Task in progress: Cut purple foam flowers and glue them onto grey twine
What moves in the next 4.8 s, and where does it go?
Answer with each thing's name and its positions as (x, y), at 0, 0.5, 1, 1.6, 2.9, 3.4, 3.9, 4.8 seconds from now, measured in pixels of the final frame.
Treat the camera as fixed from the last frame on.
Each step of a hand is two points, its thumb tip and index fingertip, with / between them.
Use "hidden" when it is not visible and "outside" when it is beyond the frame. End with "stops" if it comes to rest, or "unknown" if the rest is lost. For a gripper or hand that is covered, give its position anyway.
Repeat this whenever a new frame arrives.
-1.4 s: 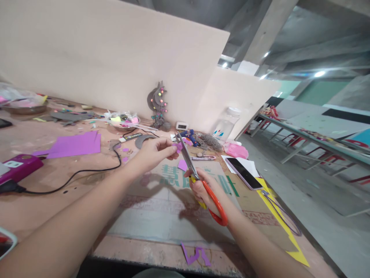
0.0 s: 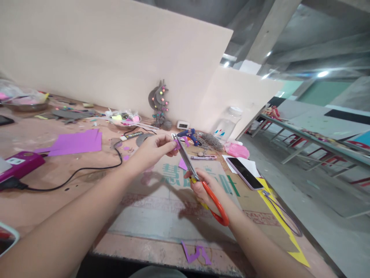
scissors with orange and yellow handles: (197, 178) (197, 178) (197, 178) (197, 178) (198, 176) (206, 168) (204, 171) (199, 177)
small purple foam flower: (176, 145) (182, 146) (184, 146) (181, 147) (180, 147) (152, 144) (177, 153) (180, 154)
left hand: (181, 142)/(176, 149) (182, 149)/(179, 156) (184, 149)/(181, 158) (183, 147)/(180, 156) (181, 147)/(178, 155) (150, 144)/(147, 149) (174, 151)/(170, 157) (175, 153)/(174, 160)
right hand: (191, 181)/(188, 180) (195, 181)/(187, 176) (196, 182)/(187, 178) (195, 181)/(187, 178) (193, 179)/(187, 178) (199, 171)/(202, 164) unknown

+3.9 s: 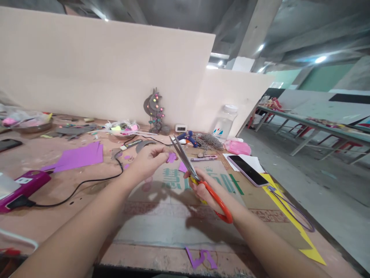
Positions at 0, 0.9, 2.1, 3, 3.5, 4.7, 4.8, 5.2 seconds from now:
scissors with orange and yellow handles: (202, 172) (193, 179) (206, 167) (212, 172) (213, 173) (211, 169) (211, 167) (222, 157)
small purple foam flower: (172, 158) (175, 158) (148, 156) (144, 163) stops
purple foam offcut scraps: (201, 259) (201, 259) (201, 259) (201, 259) (213, 262) hidden hidden hidden
left hand: (168, 156)/(165, 162) (169, 158)/(169, 164) (144, 153)/(143, 158) (195, 250)/(217, 247) (212, 260)/(211, 259) (188, 169)/(184, 166) stops

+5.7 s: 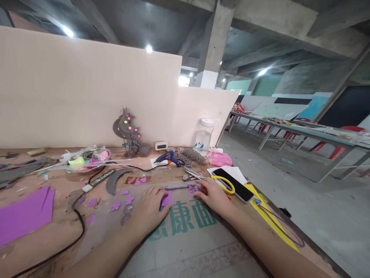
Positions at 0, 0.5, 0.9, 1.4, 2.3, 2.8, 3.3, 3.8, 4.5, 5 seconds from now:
scissors with orange and yellow handles: (205, 178) (205, 178) (206, 181) (206, 182) (205, 183) (204, 198) (204, 202) (191, 221) stops
small purple foam square: (167, 199) (167, 199) (167, 199) (167, 200) (171, 189) (179, 205) (174, 205) (157, 183) (163, 194) (166, 193)
left hand: (169, 203)/(168, 196) (168, 203)/(168, 197) (167, 204)/(168, 193) (167, 204)/(167, 192) (168, 186)/(163, 197) (175, 203)/(172, 213) (173, 205)/(167, 213) (158, 189)/(152, 194) (166, 196)/(163, 200) (170, 200)/(168, 201)
right hand: (197, 190)/(196, 184) (249, 222)/(230, 236) (212, 190)/(208, 184) (217, 192)/(205, 177) (197, 188)/(196, 183) (190, 207)/(192, 193) (192, 210)/(194, 200) (192, 239)/(181, 222) (189, 241)/(177, 224) unknown

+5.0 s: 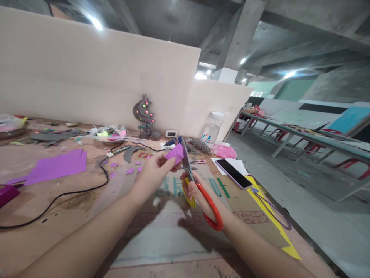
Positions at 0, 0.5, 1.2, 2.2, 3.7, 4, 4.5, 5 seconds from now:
left hand: (178, 158)/(176, 162) (179, 159)/(177, 164) (180, 159)/(177, 164) (176, 155)/(173, 162) (171, 152)/(169, 157) (171, 152)/(168, 159) (176, 158)/(173, 166) (175, 160)/(169, 167)

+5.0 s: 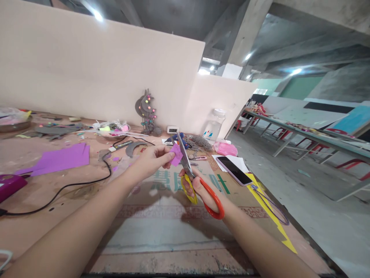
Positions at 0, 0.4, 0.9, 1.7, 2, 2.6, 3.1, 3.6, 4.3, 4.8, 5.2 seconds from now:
scissors with orange and yellow handles: (191, 175) (192, 175) (192, 174) (184, 172) (187, 172) (192, 173) stops

